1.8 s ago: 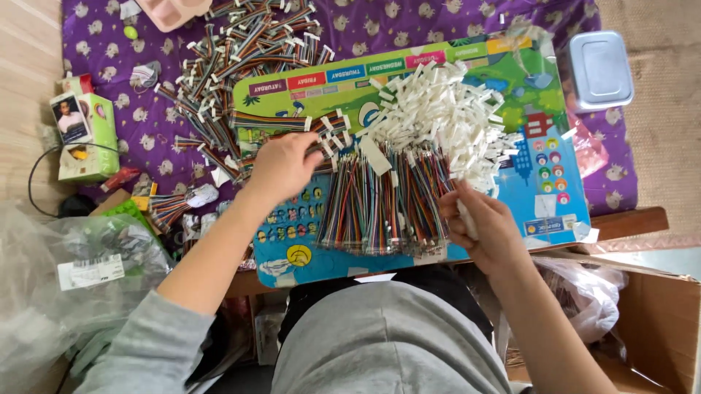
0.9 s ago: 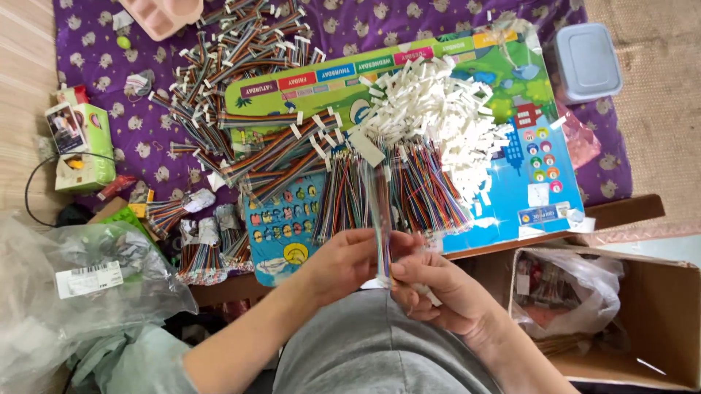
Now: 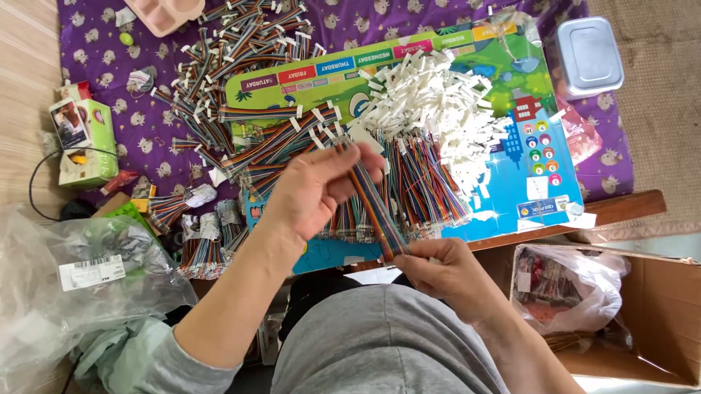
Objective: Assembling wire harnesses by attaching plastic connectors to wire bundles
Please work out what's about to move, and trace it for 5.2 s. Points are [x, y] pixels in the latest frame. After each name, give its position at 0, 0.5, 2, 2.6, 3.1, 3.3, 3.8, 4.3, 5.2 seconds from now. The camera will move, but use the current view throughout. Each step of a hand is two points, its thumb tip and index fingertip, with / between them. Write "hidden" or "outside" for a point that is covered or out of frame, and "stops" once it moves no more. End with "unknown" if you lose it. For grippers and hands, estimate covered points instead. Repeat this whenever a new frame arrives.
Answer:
multicolored ribbon wire bundle: [369, 199] [381, 247] [361, 256] [354, 255] [351, 257] stops
handful of white plastic connectors: hidden hidden hidden [427, 233] [432, 239] [441, 240] [447, 241] [448, 243] [441, 248]
white plastic connector: hidden hidden hidden hidden [393, 227] [401, 228] [406, 234] stops
left hand: [357, 146]/[370, 148] [421, 224]/[416, 237] [403, 224]/[405, 227] [392, 235]/[398, 244] [394, 243]/[398, 248] [401, 242]/[406, 246] [393, 245]/[392, 254] [393, 247]/[391, 252] [396, 251]/[396, 263]
right hand: [395, 260]/[404, 277] [424, 194]/[405, 198] [401, 200]/[387, 200] [410, 218]/[401, 201] [401, 229]/[395, 220] [409, 238]/[400, 227] [415, 240]/[407, 231] [413, 241]/[405, 233] [406, 246]/[404, 238]

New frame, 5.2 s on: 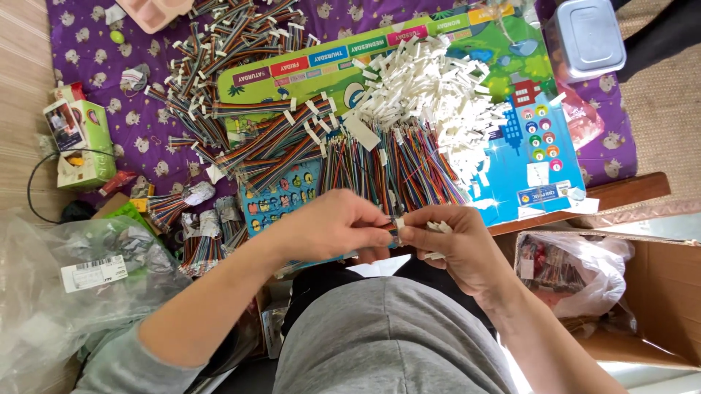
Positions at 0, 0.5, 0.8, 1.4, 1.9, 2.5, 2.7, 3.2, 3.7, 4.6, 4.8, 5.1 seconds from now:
multicolored ribbon wire bundle: [340, 245] [337, 243] [336, 241] [278, 132] stops
multicolored ribbon wire bundle: hidden hidden hidden hidden [381, 182] [377, 194] [383, 193] [396, 196] [403, 160] [372, 221] [380, 241] [376, 238]
handful of white plastic connectors: [437, 236] [431, 237] [431, 234] [456, 216] [423, 234] [428, 257] [428, 260] [436, 269] hidden hidden hidden hidden
white plastic connector: [400, 228] [395, 228] [394, 224] [327, 121] stops
left hand: [391, 241]/[391, 253] [380, 236]/[378, 256] [383, 230]/[376, 251] [319, 133]/[322, 129] [372, 215]/[367, 207] [348, 201]/[359, 201] [368, 206]/[382, 203] [398, 211]/[416, 209] [422, 233]/[425, 229] [403, 175]/[403, 188] [420, 207]/[411, 219] [415, 210]/[415, 213]
right hand: [402, 236]/[400, 228] [395, 232]/[395, 225] [397, 226]/[396, 218] [458, 169]/[434, 190] [404, 203]/[394, 218] [392, 230]/[405, 258] [397, 235]/[412, 259] [406, 243]/[403, 254] [408, 236]/[401, 243] [426, 207]/[407, 213] [412, 177]/[402, 182] [418, 178]/[408, 185]

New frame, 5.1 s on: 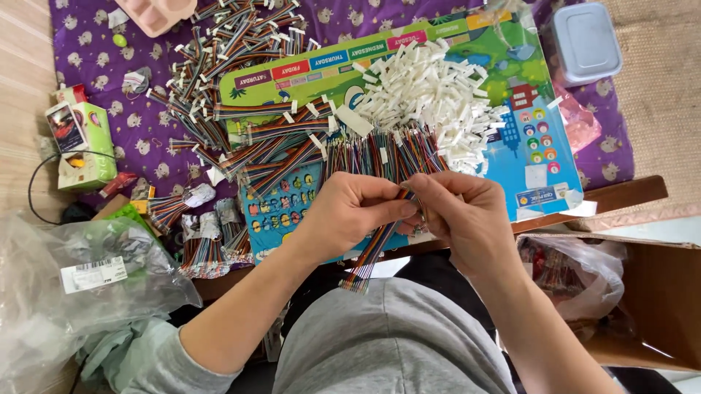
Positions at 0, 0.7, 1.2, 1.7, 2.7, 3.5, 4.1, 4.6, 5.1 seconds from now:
multicolored ribbon wire bundle: [378, 239] [357, 237] [351, 247] [340, 248] [332, 252] [335, 258] [337, 262] [336, 261] [337, 256]
handful of white plastic connectors: hidden [433, 222] [428, 225] hidden hidden [434, 241] [437, 241] [428, 242] [425, 241]
white plastic connector: hidden hidden [396, 217] [407, 233] [400, 242] [403, 248] [406, 250] [398, 243] [396, 239]
left hand: [416, 210]/[417, 213] [398, 213]/[405, 222] [399, 234]/[398, 243] [391, 248]/[386, 254] [383, 253]/[384, 259] [385, 258]/[383, 262] [385, 255]/[389, 265] [386, 253]/[387, 265] [386, 246]/[372, 265]
right hand: [419, 179]/[410, 186] [420, 207]/[406, 190] [401, 225]/[395, 217] [416, 236]/[403, 225] [407, 243]/[400, 234] [407, 247]/[400, 239] [407, 252]/[404, 245] [396, 243]/[395, 238] [393, 239]/[396, 243]

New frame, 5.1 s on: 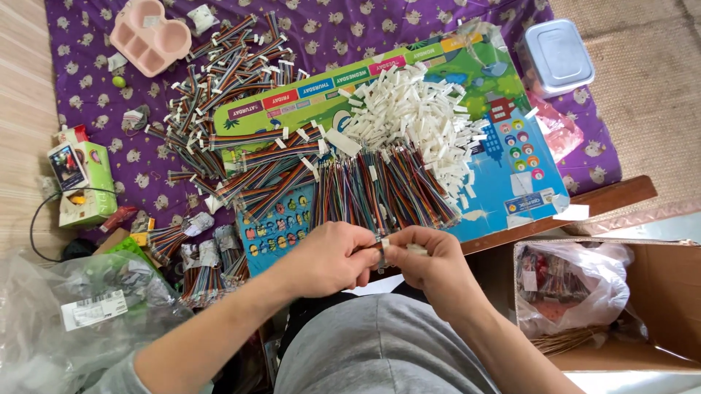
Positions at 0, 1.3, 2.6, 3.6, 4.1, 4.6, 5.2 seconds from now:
multicolored ribbon wire bundle: [329, 269] [276, 152] stops
multicolored ribbon wire bundle: hidden [386, 202] [366, 217] [367, 268] [366, 264] [366, 268] [368, 269]
handful of white plastic connectors: [416, 251] [421, 249] hidden [438, 212] [433, 213] hidden hidden
white plastic connector: [384, 250] [326, 143] stops
left hand: [378, 258]/[365, 278] [388, 223]/[386, 219] [353, 164]/[368, 170] [413, 232]/[412, 243] [407, 220]/[405, 232] [411, 225]/[409, 243] [403, 229]/[404, 237]
right hand: [386, 251]/[388, 255] [412, 217]/[401, 228] [388, 268]/[388, 280] [387, 212]/[387, 209] [392, 212]/[389, 206] [404, 217]/[392, 209] [394, 200]/[377, 208]

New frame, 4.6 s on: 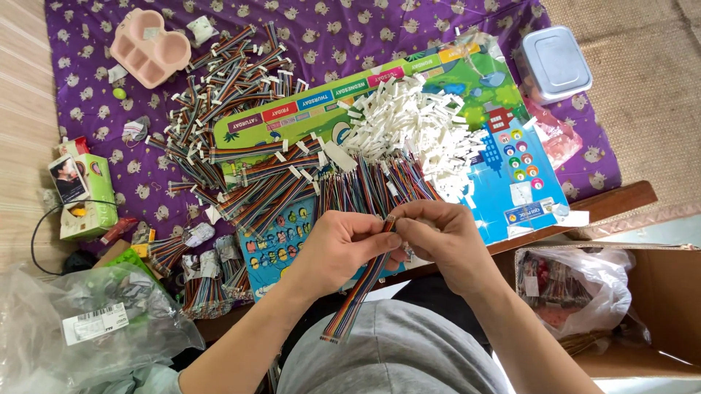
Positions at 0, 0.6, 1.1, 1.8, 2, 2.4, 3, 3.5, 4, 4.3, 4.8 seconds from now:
multicolored ribbon wire bundle: [363, 282] [364, 284] [351, 274] [346, 277] [346, 277] [351, 274] [343, 275] [342, 280] [338, 281] [332, 279] [332, 275]
handful of white plastic connectors: hidden hidden hidden [424, 255] [423, 255] [420, 254] [409, 245] [411, 255] [427, 263] [438, 268] [439, 273]
white plastic connector: hidden hidden hidden hidden hidden hidden hidden [389, 231] [383, 245] [395, 249] [394, 255]
left hand: [407, 239]/[404, 257] [398, 242]/[400, 251] [395, 235]/[396, 243] [387, 239]/[391, 242] [388, 241]/[391, 246] [386, 237]/[391, 241] [377, 244]/[383, 247] [381, 257]/[383, 264] [391, 268]/[391, 274] [383, 271]/[380, 278] [383, 271]/[381, 276]
right hand: [400, 230]/[387, 222] [389, 214]/[372, 221] [399, 206]/[383, 216] [407, 209]/[393, 237] [393, 216]/[388, 235] [403, 216]/[391, 236] [422, 229]/[386, 205] [391, 231]/[376, 216] [388, 251]/[377, 243] [400, 256]/[392, 249] [402, 260]/[391, 247]

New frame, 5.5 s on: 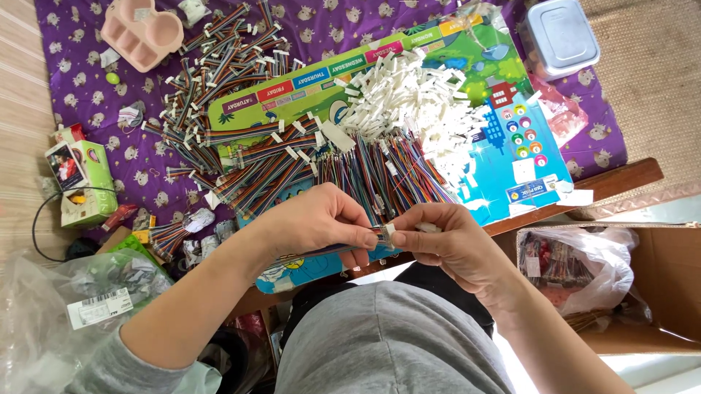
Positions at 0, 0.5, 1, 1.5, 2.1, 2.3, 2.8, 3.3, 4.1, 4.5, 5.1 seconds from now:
multicolored ribbon wire bundle: [328, 248] [325, 245] [325, 236] [323, 232] [322, 225] [320, 230] [306, 228] [274, 177] [270, 155] stops
multicolored ribbon wire bundle: hidden hidden hidden hidden hidden hidden hidden hidden [413, 176] [407, 184] [434, 174]
handful of white plastic connectors: [428, 228] [420, 232] [418, 227] [415, 233] [414, 222] [409, 222] [399, 223] [513, 189] hidden hidden [477, 231]
white plastic connector: [390, 233] [384, 233] [386, 222] [380, 234] [379, 221] [376, 219] [367, 225] hidden hidden hidden hidden
left hand: [374, 244]/[375, 249] [374, 245]/[375, 256] [374, 236]/[378, 254] [363, 236]/[364, 259] [363, 229]/[356, 249] [363, 222]/[349, 242] [356, 228]/[355, 248] [341, 179]/[336, 167] [410, 215]/[400, 200] [415, 219]/[406, 214] [440, 189]/[426, 196]
right hand: [395, 240]/[390, 231] [383, 238]/[382, 233] [385, 228]/[384, 223] [381, 235]/[374, 233] [382, 226]/[378, 221] [378, 225]/[377, 220] [369, 229]/[366, 225] [503, 143]/[486, 146] [422, 207]/[434, 212] [421, 205]/[422, 220] [460, 189]/[439, 214]

